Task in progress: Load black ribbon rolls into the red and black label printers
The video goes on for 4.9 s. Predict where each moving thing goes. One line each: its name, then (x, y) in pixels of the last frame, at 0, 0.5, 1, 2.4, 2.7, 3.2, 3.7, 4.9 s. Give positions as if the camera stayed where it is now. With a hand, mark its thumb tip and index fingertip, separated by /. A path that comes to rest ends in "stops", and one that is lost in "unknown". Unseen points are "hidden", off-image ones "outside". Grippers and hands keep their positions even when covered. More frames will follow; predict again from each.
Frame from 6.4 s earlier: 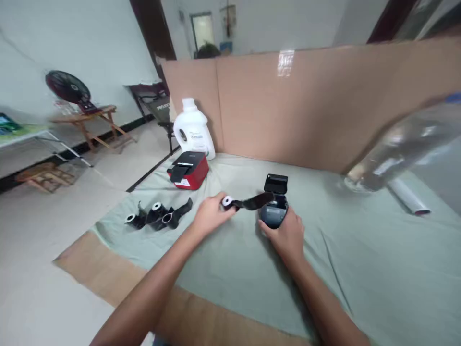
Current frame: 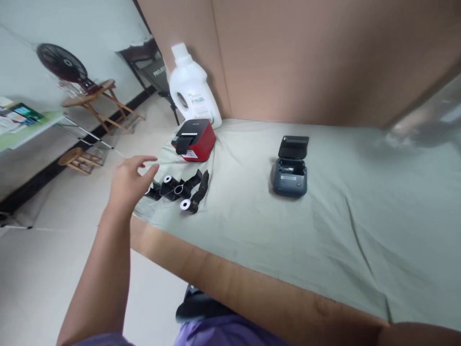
black ribbon roll with white core: (153, 191) (151, 191) (248, 148) (300, 151) (299, 158) (304, 158) (292, 167) (290, 170)
left hand: (153, 165)/(152, 159) (159, 191)/(149, 186) (246, 142)/(252, 139) (301, 161)/(296, 144) (301, 147)/(300, 149) (308, 173)/(305, 171) (301, 184)/(290, 200) (303, 184)/(294, 206)

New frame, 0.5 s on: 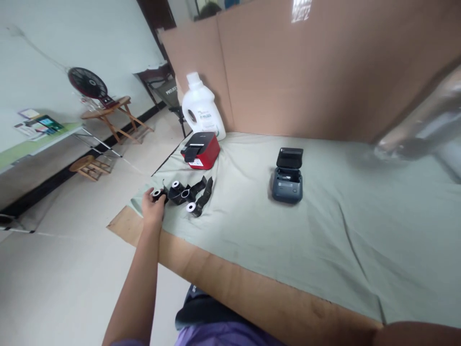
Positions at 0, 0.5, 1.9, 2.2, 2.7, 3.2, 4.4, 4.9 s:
black ribbon roll with white core: (159, 195) (248, 156) (293, 160) (293, 166) (298, 167) (289, 175) (287, 178) (287, 179)
left hand: (167, 196)/(157, 190) (247, 151)/(252, 149) (295, 169)/(291, 155) (294, 157)/(294, 159) (302, 179)/(299, 179) (296, 190)/(287, 204) (298, 190)/(290, 210) (296, 193)/(291, 211)

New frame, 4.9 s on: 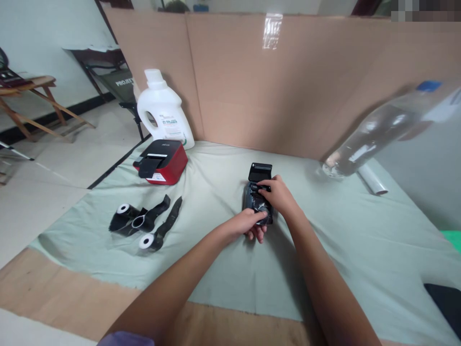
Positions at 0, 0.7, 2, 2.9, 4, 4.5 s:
left hand: (269, 211)/(265, 231) (274, 215)/(267, 234) (273, 215)/(267, 234) (259, 203)/(250, 226) (256, 192)/(254, 187) (257, 191)/(258, 187)
right hand: (261, 190)/(256, 184) (262, 191)/(258, 186) (255, 189)/(252, 184) (268, 183)/(268, 183) (277, 179)/(274, 183) (276, 180)/(273, 183)

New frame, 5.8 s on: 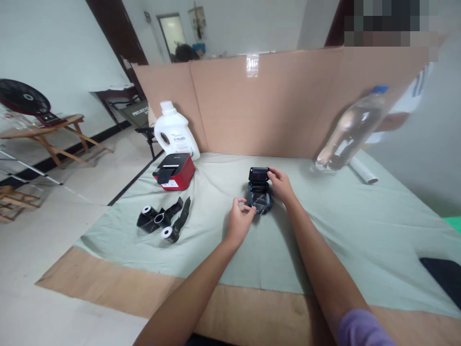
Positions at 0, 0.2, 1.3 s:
left hand: (253, 207)/(247, 203) (256, 214)/(256, 212) (256, 217)/(259, 216)
right hand: (268, 172)/(264, 168) (267, 175)/(264, 172) (261, 189)/(259, 180)

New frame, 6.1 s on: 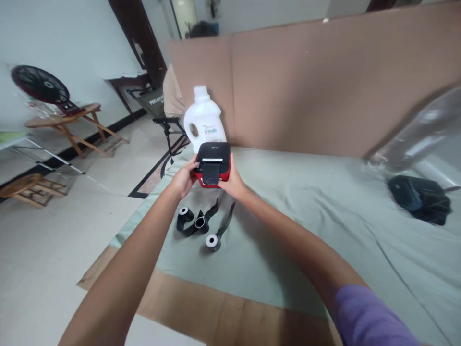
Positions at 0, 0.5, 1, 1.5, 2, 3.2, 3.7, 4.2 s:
red and black label printer: (213, 164) (330, 184) (320, 194) (320, 193) (323, 192) (320, 193) (321, 191) (321, 197)
left hand: (200, 165)/(201, 152) (305, 183)/(300, 169) (297, 197)/(291, 183) (297, 197)/(295, 183) (302, 201)/(303, 203) (299, 196)/(293, 203) (302, 197)/(289, 200) (305, 198)/(290, 200)

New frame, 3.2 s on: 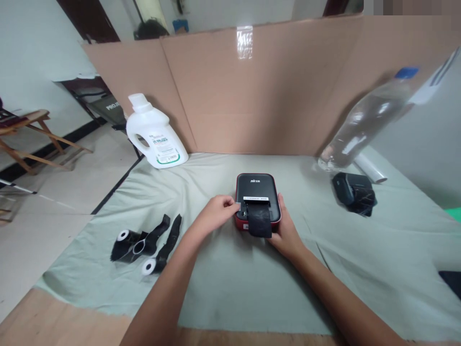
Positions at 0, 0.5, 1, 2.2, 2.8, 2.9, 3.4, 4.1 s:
red and black label printer: (257, 202) (256, 200) (255, 206) (258, 207) (253, 211) stops
wide matte black ribbon roll: hidden hidden (256, 210) (264, 191) (260, 210) (260, 211) (256, 211) (229, 203)
left hand: (240, 206)/(234, 214) (241, 207)/(230, 211) (243, 209)/(231, 211) (263, 188)/(261, 183) (256, 224)/(252, 212) (255, 232)/(250, 219) (238, 248)/(232, 235) (208, 202)/(209, 200)

